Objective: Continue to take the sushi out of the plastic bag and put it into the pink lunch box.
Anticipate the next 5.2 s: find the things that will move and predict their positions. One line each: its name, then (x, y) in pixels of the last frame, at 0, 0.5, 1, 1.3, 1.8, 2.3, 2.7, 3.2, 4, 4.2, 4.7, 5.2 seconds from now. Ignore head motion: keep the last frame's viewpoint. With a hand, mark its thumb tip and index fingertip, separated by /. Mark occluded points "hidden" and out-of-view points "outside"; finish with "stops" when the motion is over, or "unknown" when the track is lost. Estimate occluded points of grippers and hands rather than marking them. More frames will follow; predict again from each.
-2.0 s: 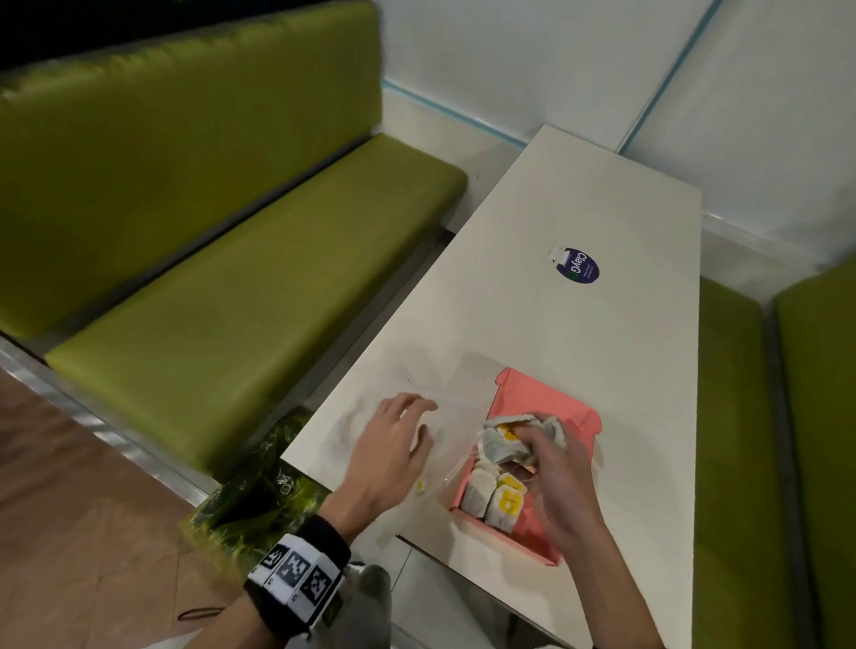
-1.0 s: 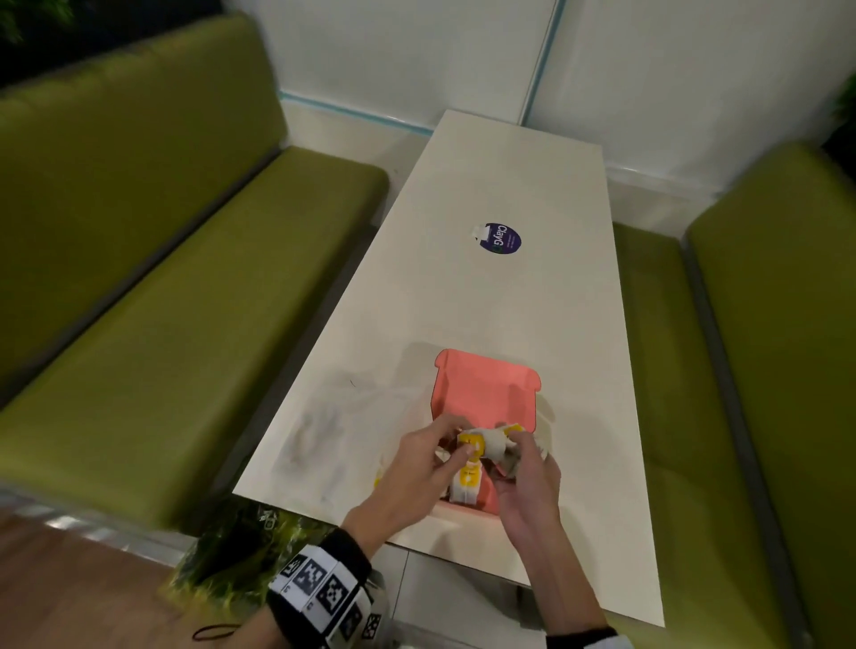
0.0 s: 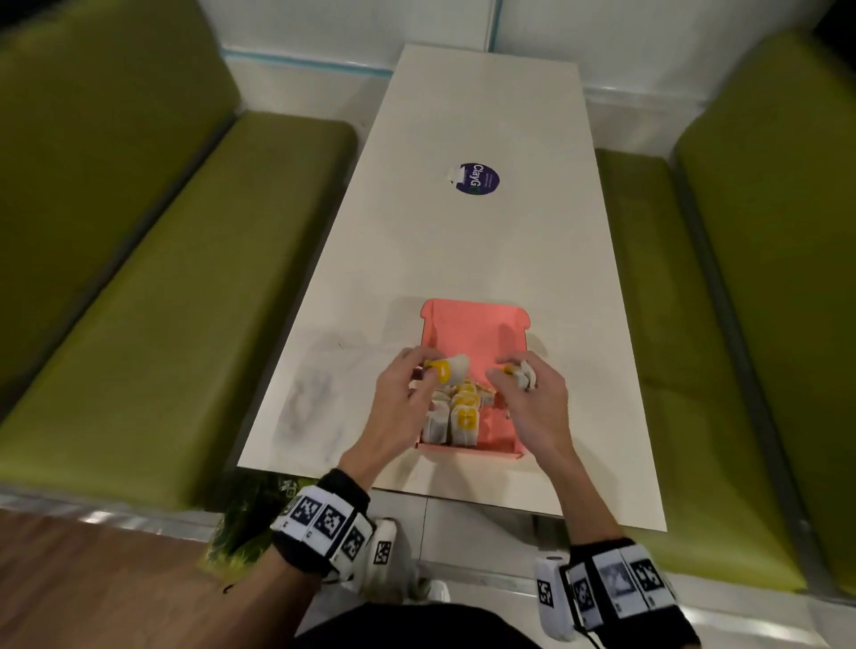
bunch of white sachets with yellow labels: (522, 376) (511, 381) (525, 379) (528, 379) (526, 379) (525, 379) (536, 374) (517, 406) (505, 403) (500, 394) (498, 386) (514, 392)
white sachet with yellow label: (449, 369) (467, 375) (483, 363) (485, 364) (488, 360) (487, 355) (499, 350) (475, 376) (490, 406) (487, 397) (484, 387) (489, 392)
left hand: (434, 369)/(448, 362) (461, 373)/(453, 362) (457, 375)/(463, 372) (465, 387)/(466, 387) (470, 391)/(473, 385) (465, 380)/(471, 368) (470, 387)/(482, 381) (472, 367)/(475, 371) (475, 441)/(476, 434) (464, 443)/(472, 445) (466, 443)/(475, 442) (473, 441)/(475, 440)
right hand: (488, 369)/(494, 363) (476, 381)/(482, 381) (491, 370)/(497, 375) (495, 367)/(499, 374) (495, 364)/(496, 369) (494, 361)/(496, 367) (507, 356)/(508, 360) (488, 405)/(488, 397) (496, 413)/(496, 407) (497, 407)/(507, 396) (490, 397)/(492, 395) (513, 399)/(502, 396)

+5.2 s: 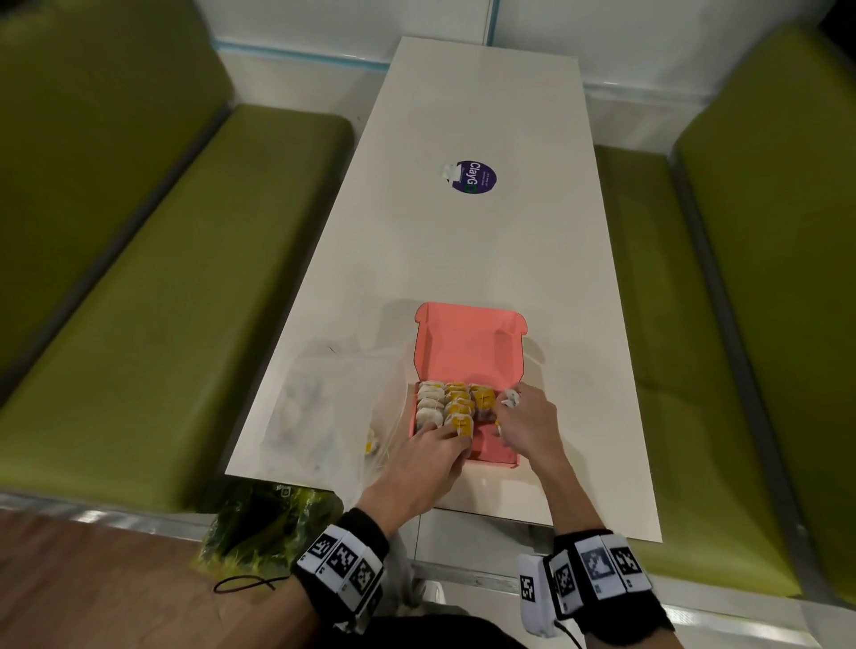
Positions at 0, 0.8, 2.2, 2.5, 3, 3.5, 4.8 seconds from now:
bunch of white sachets with yellow labels: (508, 400) (498, 399) (494, 376) (501, 376) (510, 389) (494, 387) (473, 418)
white sachet with yellow label: hidden (484, 387) (456, 379) (453, 382) (450, 379) (456, 378) (431, 377)
left hand: (466, 450)/(468, 449) (479, 395)/(476, 383) (454, 366)/(449, 360) (454, 380)/(452, 374) (446, 374)/(442, 375) (456, 376)/(444, 373) (421, 378)/(422, 376)
right hand: (507, 408)/(496, 404) (493, 367)/(481, 371) (467, 367)/(466, 364) (472, 370)/(470, 376) (482, 382)/(483, 378) (473, 377)/(469, 373) (452, 409)/(454, 406)

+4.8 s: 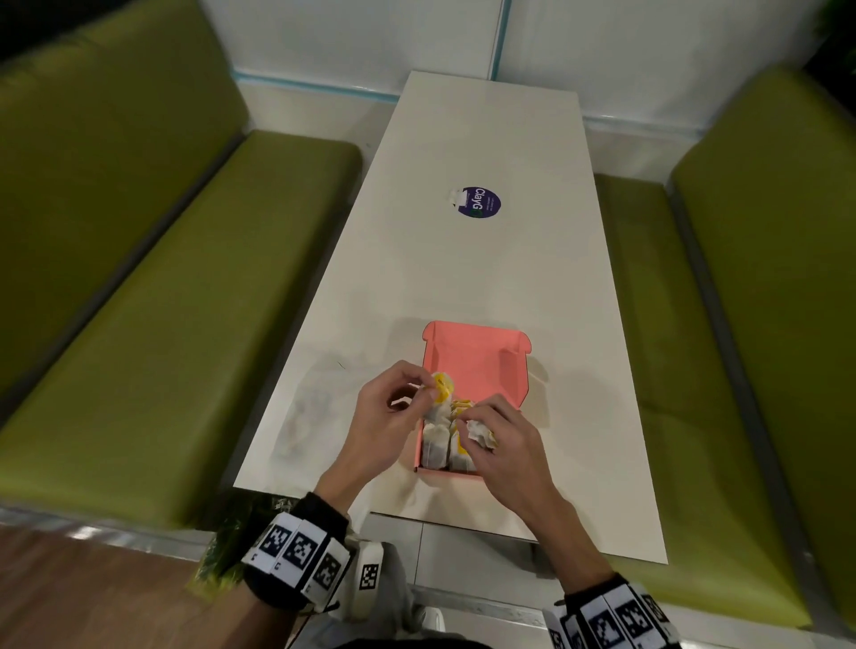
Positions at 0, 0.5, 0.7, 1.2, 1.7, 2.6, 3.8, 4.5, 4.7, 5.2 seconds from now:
bunch of white sachets with yellow labels: (480, 434) (472, 436) (480, 433) (475, 434) (509, 411) (517, 422) (495, 417) (494, 429) (495, 433) (481, 410)
white sachet with yellow label: (440, 392) (440, 387) (441, 387) (441, 385) (452, 393) (492, 420) hidden hidden hidden hidden
white sachet with yellow label: hidden hidden hidden hidden hidden hidden (467, 426) (457, 395) (453, 390) (447, 400)
left hand: (431, 393)/(432, 391) (431, 391)/(435, 388) (433, 388)/(433, 387) (434, 384)/(435, 384) (450, 398)/(444, 389) (488, 472)/(485, 464) (494, 427)/(492, 404) (446, 400)/(450, 392) (436, 390)/(444, 387) (442, 405)/(441, 400)
right hand: (460, 424)/(462, 421) (440, 427)/(434, 421) (450, 425)/(445, 418) (446, 424)/(438, 411) (479, 400)/(476, 382) (516, 420)/(520, 414) (492, 395)/(481, 399) (490, 398)/(478, 400) (491, 405)/(483, 407) (451, 411)/(459, 409)

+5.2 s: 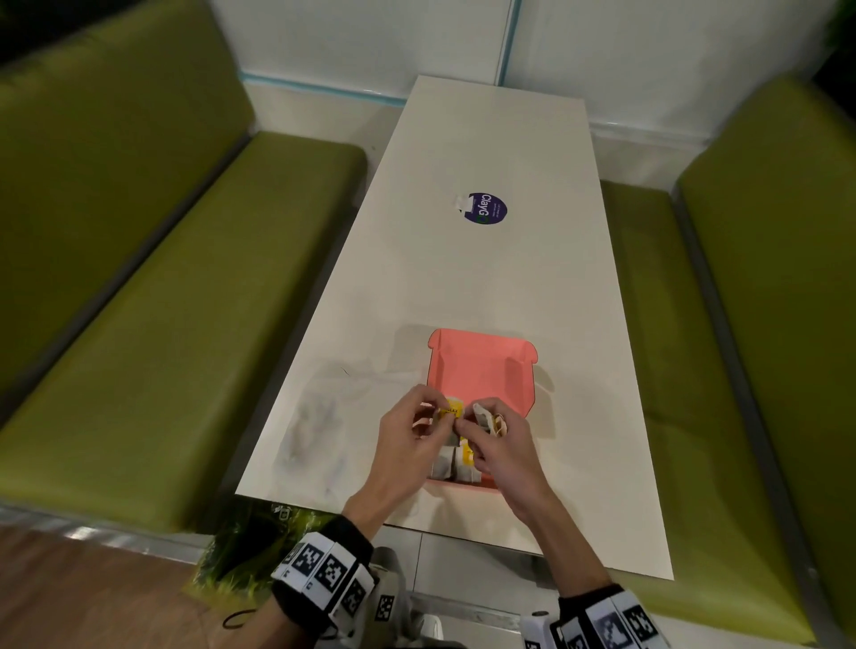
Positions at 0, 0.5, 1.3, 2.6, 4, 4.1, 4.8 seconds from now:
bunch of white sachets with yellow labels: (488, 422) (493, 425) (489, 445) (494, 445) (516, 451) (515, 452) (506, 453)
white sachet with yellow label: (453, 411) (447, 414) (451, 404) (449, 396) (496, 453) (496, 441) (496, 428)
left hand: (449, 416)/(448, 412) (444, 412)/(434, 410) (436, 405)/(447, 401) (444, 405)/(446, 401) (475, 490)/(476, 470) stops
right hand: (458, 422)/(466, 421) (463, 415)/(461, 417) (460, 441)/(455, 438) (458, 440)/(445, 426) (509, 445)/(502, 443) (509, 436)/(502, 433) (496, 442)/(502, 429)

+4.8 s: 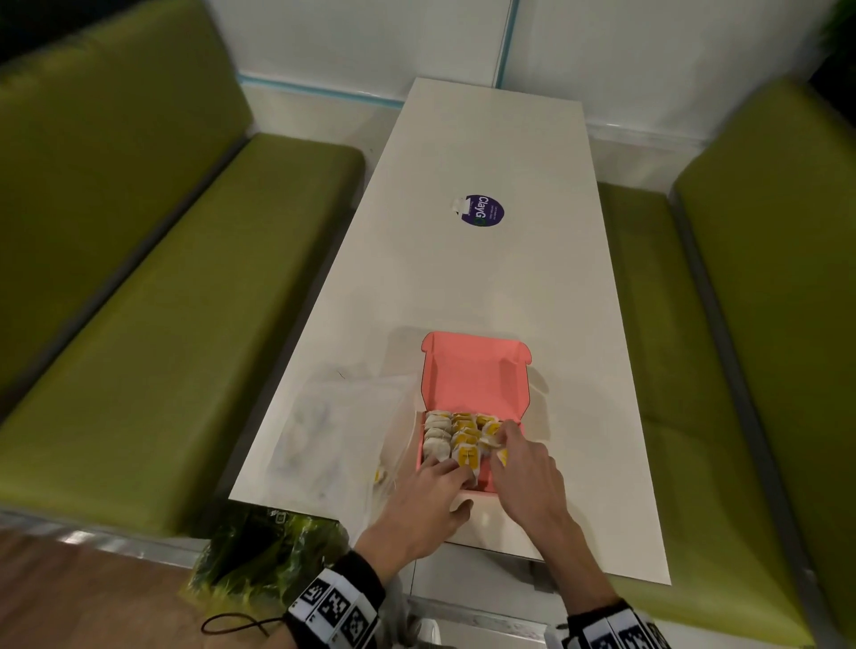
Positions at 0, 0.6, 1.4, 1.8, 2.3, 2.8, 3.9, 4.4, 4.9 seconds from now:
bunch of white sachets with yellow labels: (502, 458) (500, 457) (499, 456) (494, 434) (490, 436) (492, 440) (492, 430) (524, 424) (534, 392)
white sachet with yellow label: hidden hidden hidden (469, 460) (462, 441) (455, 421) (456, 413) (444, 424) (442, 460)
left hand: (472, 496)/(474, 477) (473, 499)/(475, 478) (487, 469)/(482, 459) (489, 464)/(489, 440) (477, 456)/(485, 447) (452, 412)/(455, 419) (454, 405)/(454, 413) (434, 415)/(438, 418) (429, 437)/(448, 441)
right hand: (492, 446)/(498, 433) (484, 459)/(476, 447) (501, 420)/(486, 425) (495, 412)/(479, 408) (485, 416)/(477, 418) (484, 417)/(475, 406) (458, 415)/(451, 419) (493, 403)/(486, 423) (510, 373)/(500, 391)

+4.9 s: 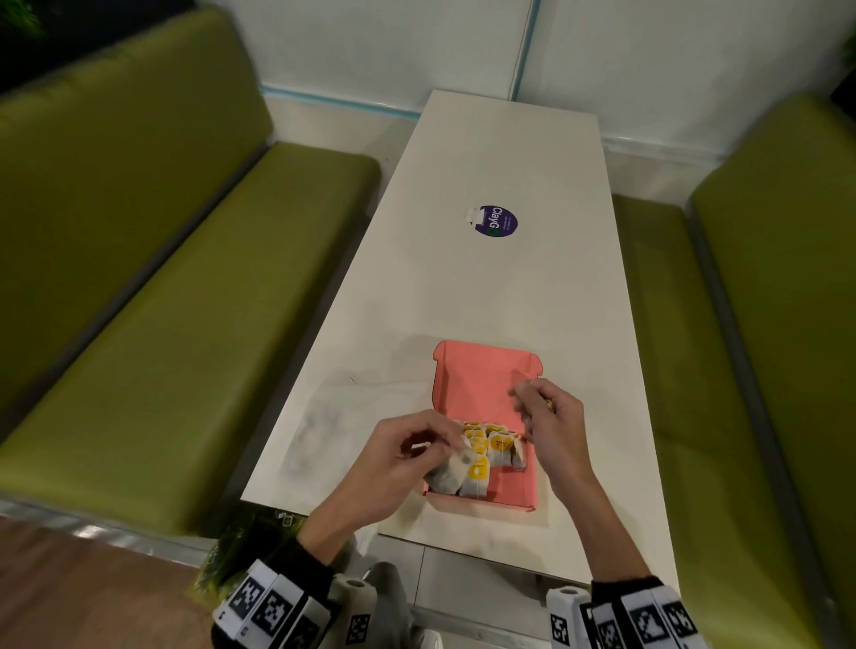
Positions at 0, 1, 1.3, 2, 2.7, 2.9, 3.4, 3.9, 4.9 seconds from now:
bunch of white sachets with yellow labels: (546, 404) (499, 419) (507, 445) (536, 466) hidden hidden hidden hidden hidden
white sachet with yellow label: (452, 468) (460, 456) (463, 452) (503, 466) (500, 450) (502, 452) (496, 454) hidden hidden
white sachet with yellow label: hidden hidden hidden hidden hidden hidden hidden (486, 466) (496, 451)
left hand: (440, 446)/(459, 450) (449, 470)/(458, 452) (455, 466)/(467, 442) (486, 487)/(480, 465) (530, 519)/(503, 478) (528, 520)/(503, 488) (496, 505)/(497, 488) (499, 471)/(508, 444) (499, 456)/(486, 441)
right hand: (521, 384)/(511, 402) (462, 407)/(455, 417) (479, 437)/(466, 444) (502, 470)/(507, 475) (511, 434)/(506, 421) (513, 456)/(505, 453) (500, 469)/(487, 458) (532, 421)/(488, 437) (503, 454)/(496, 453)

